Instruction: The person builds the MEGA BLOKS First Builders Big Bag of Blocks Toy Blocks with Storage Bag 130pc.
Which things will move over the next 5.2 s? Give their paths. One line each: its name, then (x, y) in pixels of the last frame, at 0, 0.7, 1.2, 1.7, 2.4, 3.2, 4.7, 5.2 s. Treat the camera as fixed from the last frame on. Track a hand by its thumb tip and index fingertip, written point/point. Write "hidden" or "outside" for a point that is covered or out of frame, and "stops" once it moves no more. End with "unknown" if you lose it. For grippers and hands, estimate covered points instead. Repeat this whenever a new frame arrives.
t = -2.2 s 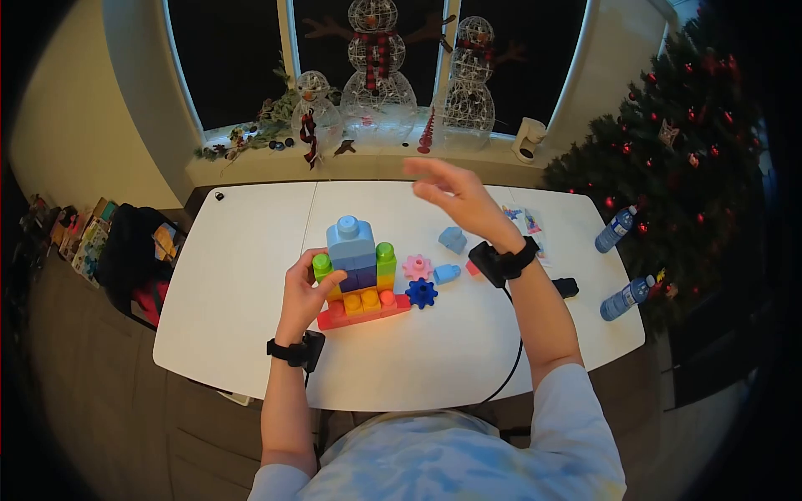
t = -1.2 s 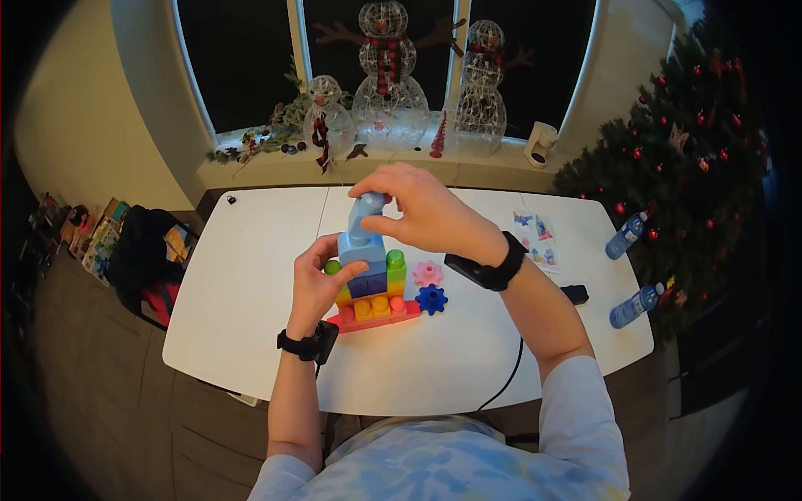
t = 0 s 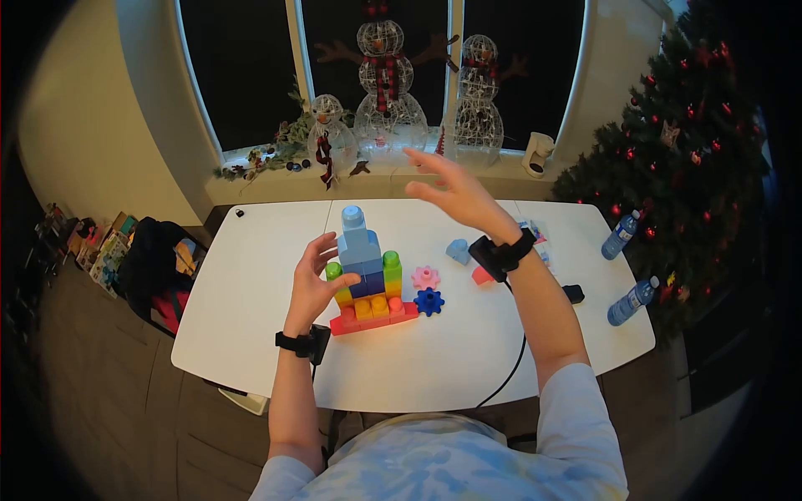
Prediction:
multicolored block tower: (366, 283) (343, 246) (355, 227) stops
small light blue rounded block: (353, 220) (325, 185) (340, 169) stops
light blue axle block: (459, 250) (459, 250) (459, 250) (449, 258) (428, 243) (399, 268) (395, 274) (395, 274)
dark blue gear: (429, 302) (429, 302) (429, 302) (432, 300) (390, 279) (382, 282) stops
pink gear: (425, 277) (425, 277) (425, 277) (425, 277) (425, 277) (425, 277) (434, 278) (443, 256)
coral red axle block: (481, 276) (481, 276) (481, 276) (481, 276) (481, 276) (481, 276) (470, 281) (468, 252)
left hand: (359, 271)/(338, 237) (333, 244)/(323, 231) (348, 225)/(336, 208) (434, 304)/(435, 278) (401, 292)/(393, 267) (395, 297)/(382, 263) (436, 284)/(430, 260) (446, 257)/(443, 239)
right hand: (405, 194)/(402, 150) (438, 294)/(431, 274) (462, 260)/(462, 239) (452, 270)/(449, 249) (418, 258)/(420, 237) (387, 280)/(391, 262) (465, 295)/(464, 268) (457, 267)/(460, 242)

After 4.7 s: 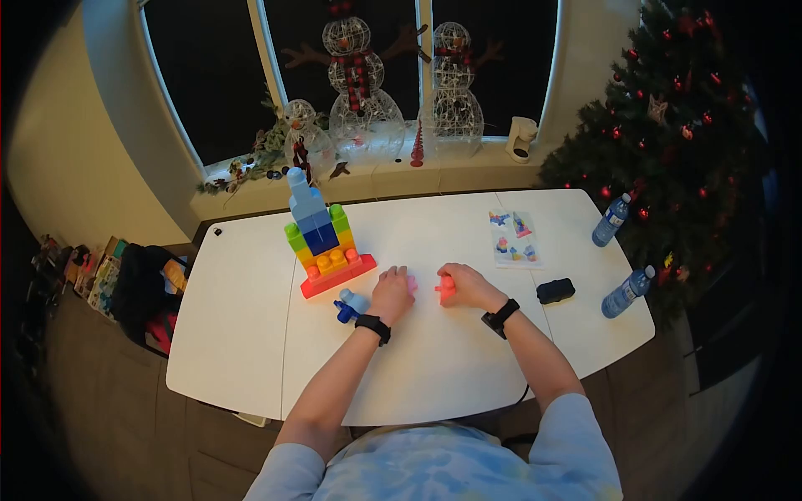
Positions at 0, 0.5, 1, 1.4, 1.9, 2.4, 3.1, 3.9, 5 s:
light blue axle block: (355, 301) (355, 301) (355, 301) (355, 301) (355, 301) (355, 301) (319, 250) (338, 238) (315, 244)
dark blue gear: (345, 312) (345, 312) (345, 312) (345, 312) (345, 312) (345, 312) (312, 268) (332, 255) (317, 261)
pink gear: (411, 284) (411, 265) (395, 278) (389, 285) (396, 309) (412, 311) (408, 303) (408, 304) (346, 254)
coral red axle block: (446, 287) (432, 262) (418, 270) (406, 276) (406, 299) (413, 300) (410, 290) (412, 287) (334, 242)
left hand: (413, 290)/(405, 266) (412, 268)/(411, 247) (401, 295)/(392, 256) (402, 304)/(392, 261) (404, 323)/(394, 290) (357, 326)/(349, 275) (314, 280)/(295, 250) (327, 272)/(312, 245) (326, 282)/(310, 248)
right hand: (444, 300)/(441, 271) (425, 277)/(429, 249) (417, 282)/(410, 255) (403, 289)/(399, 257) (401, 314)/(400, 289) (414, 313)/(405, 291) (409, 315)/(404, 286) (409, 318)/(413, 288) (347, 260)/(343, 236)

